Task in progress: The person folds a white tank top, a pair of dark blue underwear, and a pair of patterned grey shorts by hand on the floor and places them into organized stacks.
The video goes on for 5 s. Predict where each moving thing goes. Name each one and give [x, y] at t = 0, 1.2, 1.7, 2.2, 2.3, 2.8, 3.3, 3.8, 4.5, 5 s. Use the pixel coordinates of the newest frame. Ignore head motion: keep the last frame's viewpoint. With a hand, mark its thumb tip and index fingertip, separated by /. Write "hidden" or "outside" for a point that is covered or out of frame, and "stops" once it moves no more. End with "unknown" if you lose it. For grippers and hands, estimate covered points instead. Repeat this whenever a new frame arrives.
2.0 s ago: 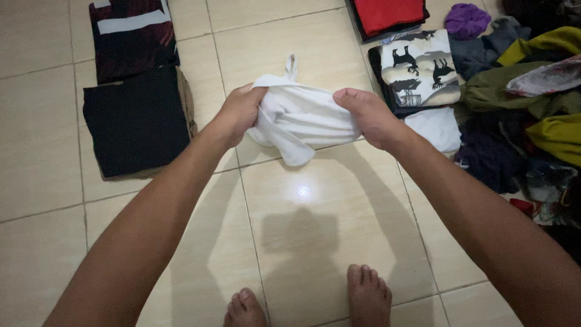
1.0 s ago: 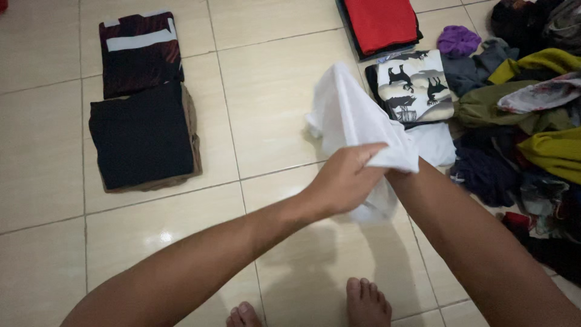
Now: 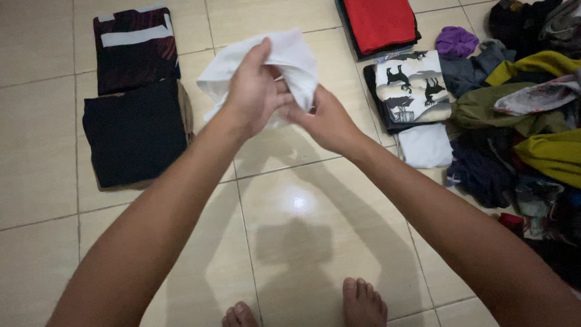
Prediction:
white tank top: [277, 68] [301, 121] [285, 99] [296, 97] [296, 88] [317, 109] [330, 126] [315, 141] [290, 109] [313, 126]
left hand: [264, 42]/[294, 48] [272, 85]/[273, 72] [198, 84]/[192, 73] [197, 86]/[204, 83] [199, 85]/[204, 84] [242, 97]/[249, 107] [314, 124]/[329, 149] [309, 110]/[321, 101] [242, 125]/[244, 125] [301, 117]/[290, 113]
right hand: [289, 116]/[293, 84] [314, 98]/[333, 97] [368, 93]/[371, 93] [388, 62]/[370, 58] [393, 59]/[374, 55] [385, 66]/[359, 70] [340, 59]/[308, 77] [296, 115]/[296, 120] [372, 59]/[372, 46] [339, 71]/[331, 77]

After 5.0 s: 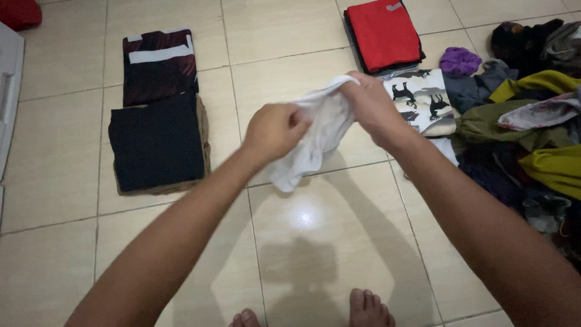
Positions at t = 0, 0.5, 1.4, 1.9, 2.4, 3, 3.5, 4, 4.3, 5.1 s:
white tank top: [316, 134] [295, 109] [299, 99] [303, 84] [341, 103] [306, 96] [302, 108] [312, 86] outside [285, 97]
left hand: [305, 127]/[295, 123] [226, 83]/[220, 73] [225, 76]/[217, 78] [232, 65]/[225, 73] [318, 66]/[314, 70] [253, 36]/[254, 34] [213, 92]/[210, 88] [199, 62]/[202, 55] outside [146, 25]/[158, 19]
right hand: [339, 85]/[332, 90] [358, 96]/[361, 89] [409, 62]/[405, 57] [410, 36]/[402, 35] [334, 38]/[331, 33] [362, 66]/[366, 55] [388, 69]/[382, 61] [418, 29]/[410, 29] outside [407, 3]/[403, 2]

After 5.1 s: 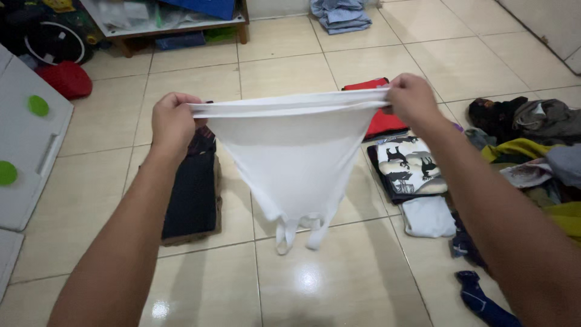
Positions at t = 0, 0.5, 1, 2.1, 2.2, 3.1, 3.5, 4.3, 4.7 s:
white tank top: [292, 159] [296, 117] [314, 180] [300, 202] [300, 202] [324, 166] [371, 169] [327, 156] [312, 149]
left hand: [185, 102]/[196, 98] [201, 123]/[206, 116] [249, 207]/[256, 203] [237, 167]/[236, 171] [251, 187]/[247, 196] [237, 147]/[233, 149] [275, 172]/[273, 174] [252, 152]/[255, 163] [236, 121]/[233, 126]
right hand: [391, 91]/[388, 90] [400, 122]/[400, 120] [377, 199]/[384, 198] [365, 172]/[364, 173] [354, 189]/[357, 194] [393, 132]/[396, 132] [384, 123]/[385, 123] [398, 110]/[400, 108] [395, 116]/[396, 111]

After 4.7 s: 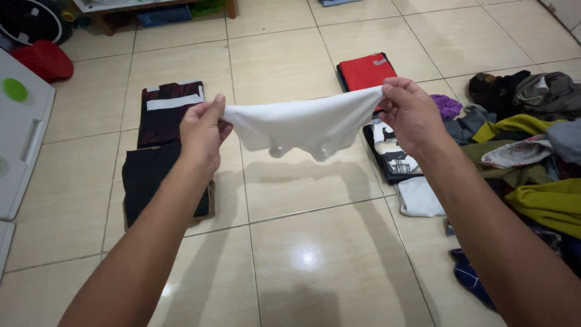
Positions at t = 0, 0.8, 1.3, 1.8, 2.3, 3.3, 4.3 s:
white tank top: [301, 125] [302, 171] [302, 173] [301, 173] [305, 172] [309, 180] [312, 198]
left hand: [220, 98]/[218, 103] [231, 140]/[230, 134] [287, 190]/[278, 187] [296, 196]/[288, 201] [288, 200]/[283, 189] [256, 215]/[262, 204] [285, 184]/[279, 181]
right hand: [387, 87]/[389, 82] [376, 120]/[375, 122] [338, 177]/[343, 178] [334, 184]/[340, 182] [341, 189]/[347, 182] [312, 231]/[313, 225] [348, 193]/[345, 192]

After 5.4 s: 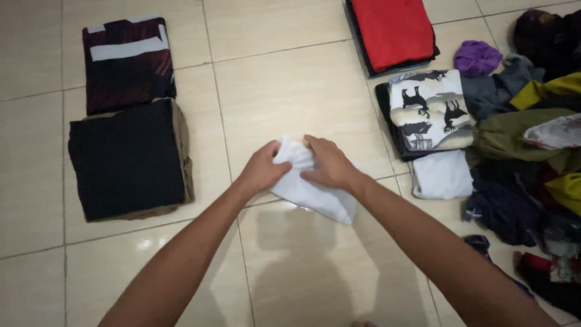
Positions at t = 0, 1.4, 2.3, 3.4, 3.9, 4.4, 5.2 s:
white tank top: [307, 183] [295, 167] [327, 171] [446, 165] [447, 164] [450, 178] [442, 190]
dark blue underwear: [504, 209] [504, 209] [504, 209] [504, 209] [504, 209] [504, 209] [542, 150]
left hand: [290, 165]/[283, 155] [285, 170]/[271, 171] [312, 184]/[306, 162] [411, 172]/[410, 159] [414, 159]/[409, 154] [418, 193]/[421, 179] [528, 200]/[526, 134]
right hand: [304, 175]/[306, 143] [318, 173]/[325, 175] [333, 165]/[335, 163] [429, 185]/[440, 169] [429, 183]/[438, 168] [432, 201]/[437, 181] outside

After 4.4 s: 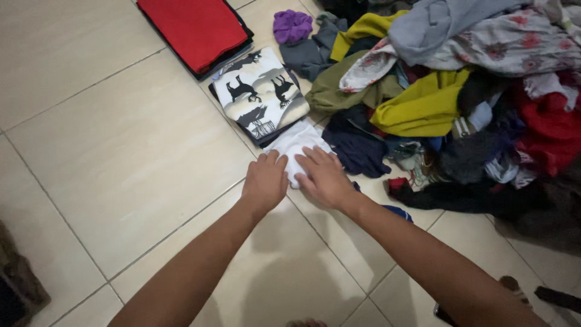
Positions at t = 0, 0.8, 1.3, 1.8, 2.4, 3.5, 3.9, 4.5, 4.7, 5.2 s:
white tank top: [298, 154] [293, 170] stops
dark blue underwear: [356, 144] [342, 105] [125, 149] [144, 227] [137, 235] [102, 170] [112, 189] [120, 194] [119, 217] [175, 148]
left hand: [285, 177]/[284, 163] [325, 167]/[298, 108] outside [89, 253]/[75, 240] [90, 189]/[78, 192] [17, 186]/[51, 179] [56, 179]/[77, 167] [113, 217]/[77, 207] [72, 194]/[60, 195] [142, 211]/[146, 204]
right hand: [300, 178]/[298, 157] [387, 71]/[369, 58] [239, 98]/[223, 91] [180, 195]/[181, 182] [132, 254]/[142, 253] [130, 148]/[134, 131] [77, 255]/[87, 206] [91, 171]/[67, 159] [93, 185]/[83, 166] [163, 141]/[150, 147]

